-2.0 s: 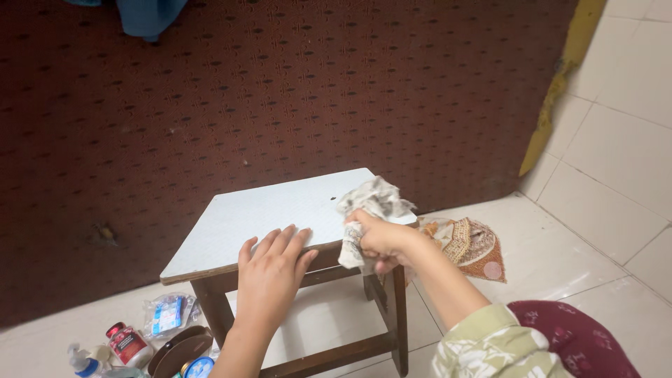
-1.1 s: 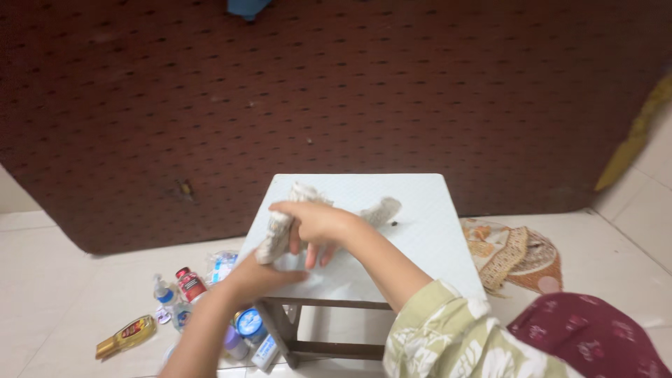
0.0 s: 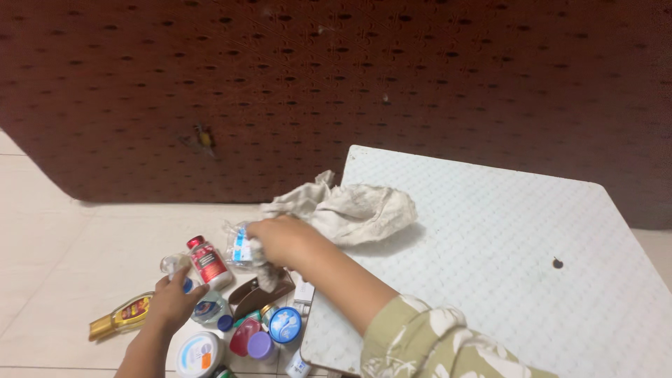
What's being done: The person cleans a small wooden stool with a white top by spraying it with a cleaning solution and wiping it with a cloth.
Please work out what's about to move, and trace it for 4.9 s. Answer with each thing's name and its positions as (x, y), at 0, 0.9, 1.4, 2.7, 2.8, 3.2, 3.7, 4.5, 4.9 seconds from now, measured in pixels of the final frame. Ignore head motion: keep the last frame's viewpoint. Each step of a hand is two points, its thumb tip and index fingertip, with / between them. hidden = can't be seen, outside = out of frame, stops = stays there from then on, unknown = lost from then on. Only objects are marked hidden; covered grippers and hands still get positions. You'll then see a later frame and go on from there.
wooden stool with white top: (488, 283) (488, 283) (488, 283) (488, 283) (488, 283) (497, 349) (482, 236) (466, 232) (454, 218)
off-white cleaning cloth: (331, 215) (371, 277) outside outside outside outside outside outside outside
clear spray bottle with blue collar: (202, 299) (189, 312) outside outside outside outside (471, 268) (530, 273) (628, 296)
left hand: (206, 287)/(186, 265) (120, 192)/(127, 157) (591, 307)/(553, 125) outside outside outside (580, 288)/(597, 197) (644, 258)/(620, 182) outside
right hand: (272, 252)/(244, 237) (389, 266)/(322, 234) outside unknown

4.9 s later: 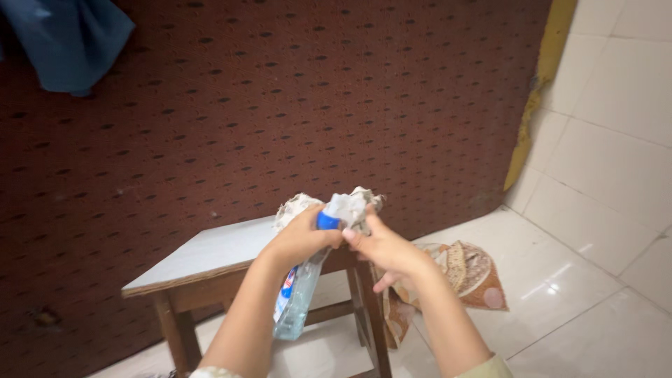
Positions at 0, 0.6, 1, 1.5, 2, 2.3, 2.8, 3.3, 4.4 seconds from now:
wooden stool with white top: (257, 281) (250, 298) (246, 302) (276, 282) (262, 283) (262, 288) (265, 278) stops
clear spray bottle with blue collar: (302, 278) (332, 285) (316, 288) (271, 345) (273, 373) (309, 365) (259, 365) (234, 369) outside
left hand: (340, 240)/(340, 223) (347, 243)/(352, 235) (312, 238)/(310, 230) (261, 281)/(268, 272) (305, 291)/(295, 297) (342, 285)/(319, 290) (325, 286)/(306, 284) (300, 287)/(289, 282) (235, 318)/(232, 305)
right hand: (347, 236)/(371, 210) (389, 278)/(362, 226) (384, 277)/(361, 233) (370, 248)/(359, 224) (371, 259)/(350, 221) (348, 273)/(348, 225) (359, 243)/(350, 223) (367, 258)/(348, 215) (360, 264)/(347, 220)

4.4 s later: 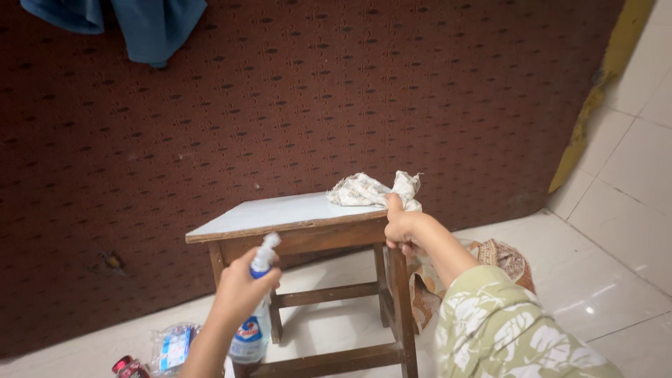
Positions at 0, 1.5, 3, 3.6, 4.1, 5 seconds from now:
wooden stool with white top: (304, 244) (304, 248) (323, 235) (308, 243) (317, 242) (312, 236)
off-white cleaning cloth: (373, 191) (373, 191) (309, 195) (279, 204) (220, 256) (229, 246)
clear spray bottle with blue collar: (253, 315) outside hidden (351, 372) stops
left hand: (279, 270)/(276, 260) outside (301, 206)/(289, 197) (242, 204)/(254, 192) (229, 232)/(199, 233) (268, 253)/(256, 248)
right hand: (398, 238)/(387, 197) (402, 222)/(382, 187) (410, 221)/(383, 182) (418, 233)/(388, 196) (409, 245)/(392, 197) (406, 224)/(393, 192)

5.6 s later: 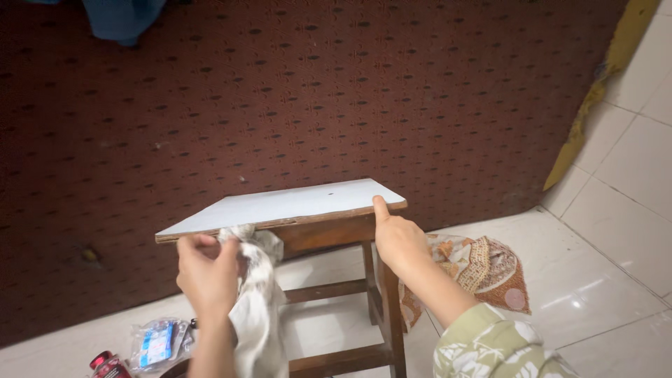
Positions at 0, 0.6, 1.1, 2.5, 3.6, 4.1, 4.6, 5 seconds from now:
wooden stool with white top: (296, 237) (285, 236) (291, 236) (290, 235) (294, 232) (282, 245) (291, 234) (293, 230)
off-white cleaning cloth: (255, 289) (346, 241) (266, 251) (277, 248) (209, 251) (333, 239) (213, 251) (215, 262)
left hand: (231, 238)/(213, 242) (359, 255)/(356, 227) (283, 259)/(281, 235) (302, 256)/(298, 231) (227, 265)/(217, 244) (326, 266)/(337, 234) (226, 254)/(201, 245) (210, 264)/(189, 249)
right hand: (392, 229)/(382, 194) (386, 225)/(380, 192) (387, 221)/(379, 192) (387, 225)/(378, 195) (388, 227)/(384, 190) (386, 241)/(380, 198) (387, 225)/(377, 189) (365, 246)/(351, 199)

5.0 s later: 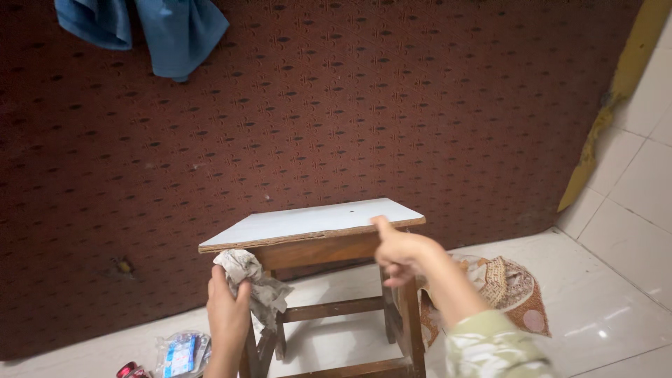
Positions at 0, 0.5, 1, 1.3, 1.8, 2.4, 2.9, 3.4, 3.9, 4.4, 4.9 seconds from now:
wooden stool with white top: (320, 250) (314, 260) (312, 261) (319, 261) stops
off-white cleaning cloth: (250, 279) (249, 288) (250, 290) (252, 289) (201, 342) (228, 351) (235, 363) outside (254, 366) (256, 349) (263, 362)
left hand: (246, 281)/(227, 267) (245, 292)/(224, 272) (247, 293)/(228, 274) (250, 293)/(231, 276) (180, 331)/(143, 334) (238, 364)/(223, 354) (250, 362)/(231, 359) outside (263, 375)/(258, 347) (248, 377)/(250, 360) outside
right hand: (388, 265)/(373, 221) (302, 241)/(275, 220) (301, 260)/(283, 229) (284, 273)/(282, 220) (299, 286)/(283, 242) (288, 265)/(280, 241) (295, 272)/(283, 235) (294, 269)/(283, 234) (294, 269)/(281, 235) (294, 277)/(281, 234) (288, 272)/(282, 232)

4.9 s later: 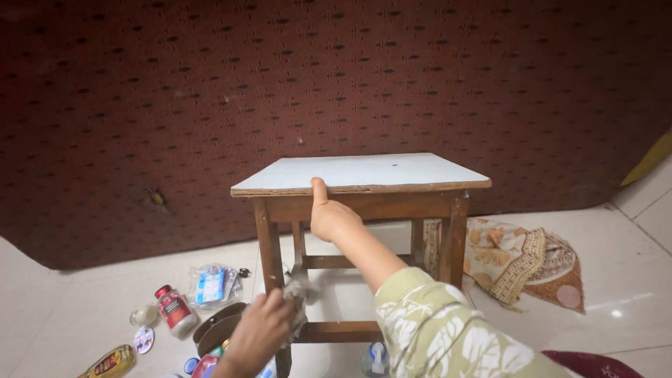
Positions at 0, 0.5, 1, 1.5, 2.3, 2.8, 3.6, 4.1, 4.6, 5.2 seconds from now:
off-white cleaning cloth: (294, 299) (293, 321) (295, 302) (293, 300) (262, 215) (303, 195) (343, 242) (435, 300) (360, 322) (355, 339)
left hand: (282, 330)/(285, 314) (279, 331)/(285, 316) (285, 323)/(283, 312) (280, 317)/(284, 304) (271, 247)/(261, 219) (307, 205)/(290, 172) (375, 252)/(362, 235) (435, 293)/(432, 293) (373, 311)/(345, 302) (364, 345)/(355, 336)
right hand: (325, 215)/(321, 174) (327, 214)/(323, 172) (321, 229)/(325, 181) (325, 227)/(320, 181) (318, 227)/(311, 186) (445, 203)/(419, 170) (450, 214)/(434, 166) (443, 215)/(439, 172) (445, 210)/(434, 167) (447, 203)/(440, 165)

